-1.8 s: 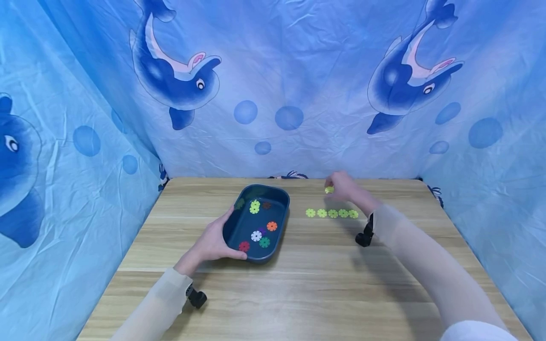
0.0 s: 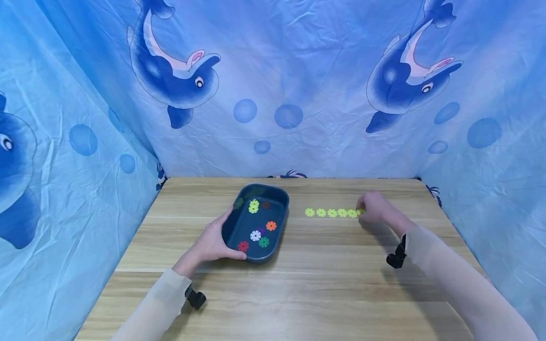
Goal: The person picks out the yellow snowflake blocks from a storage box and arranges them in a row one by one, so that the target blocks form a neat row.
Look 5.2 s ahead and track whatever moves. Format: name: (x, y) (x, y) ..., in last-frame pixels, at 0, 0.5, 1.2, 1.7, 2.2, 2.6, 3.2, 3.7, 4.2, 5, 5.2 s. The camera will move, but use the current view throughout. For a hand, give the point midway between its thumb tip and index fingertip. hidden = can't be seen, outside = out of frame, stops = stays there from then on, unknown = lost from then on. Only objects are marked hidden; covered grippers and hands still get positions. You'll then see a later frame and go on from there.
yellow snowflake block: (253, 207) (253, 207) (253, 207) (253, 207) (253, 207) (251, 209) (251, 212) (254, 206) (276, 190) (325, 184) (339, 184)
right hand: (357, 214) (358, 214) (317, 189) (271, 183) (249, 200) (243, 212) (243, 217) (248, 212) (267, 194) (317, 188) (331, 187)

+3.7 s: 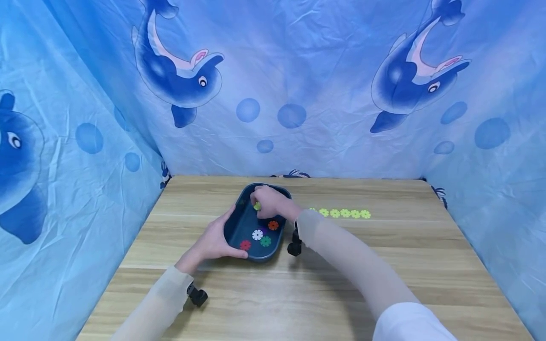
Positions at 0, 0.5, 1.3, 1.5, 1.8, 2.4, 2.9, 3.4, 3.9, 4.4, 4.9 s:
yellow snowflake block: (257, 206) (279, 190) (328, 184) (342, 184) (358, 189) (373, 202) (372, 210) (374, 213) stops
right hand: (250, 211) (270, 194) (320, 188) (335, 188) (352, 191) (367, 205) (369, 215) (371, 216) (370, 216) (364, 208) (336, 194)

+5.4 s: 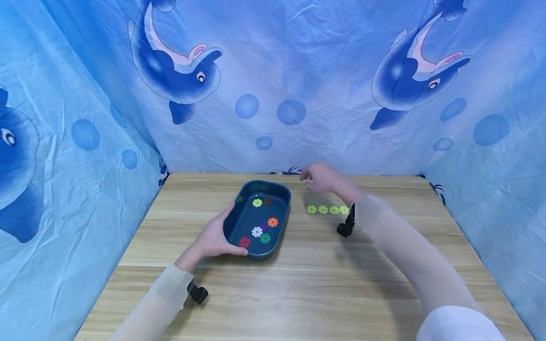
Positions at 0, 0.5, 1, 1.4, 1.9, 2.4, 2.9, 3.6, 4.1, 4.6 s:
yellow snowflake block: (257, 203) (257, 203) (257, 203) (255, 203) (256, 209) (260, 195) (282, 180) (322, 179) (336, 181) (349, 185)
right hand: (299, 183) (268, 185) (249, 198) (247, 208) (249, 212) (253, 199) (276, 183) (314, 183) (330, 184) (344, 189)

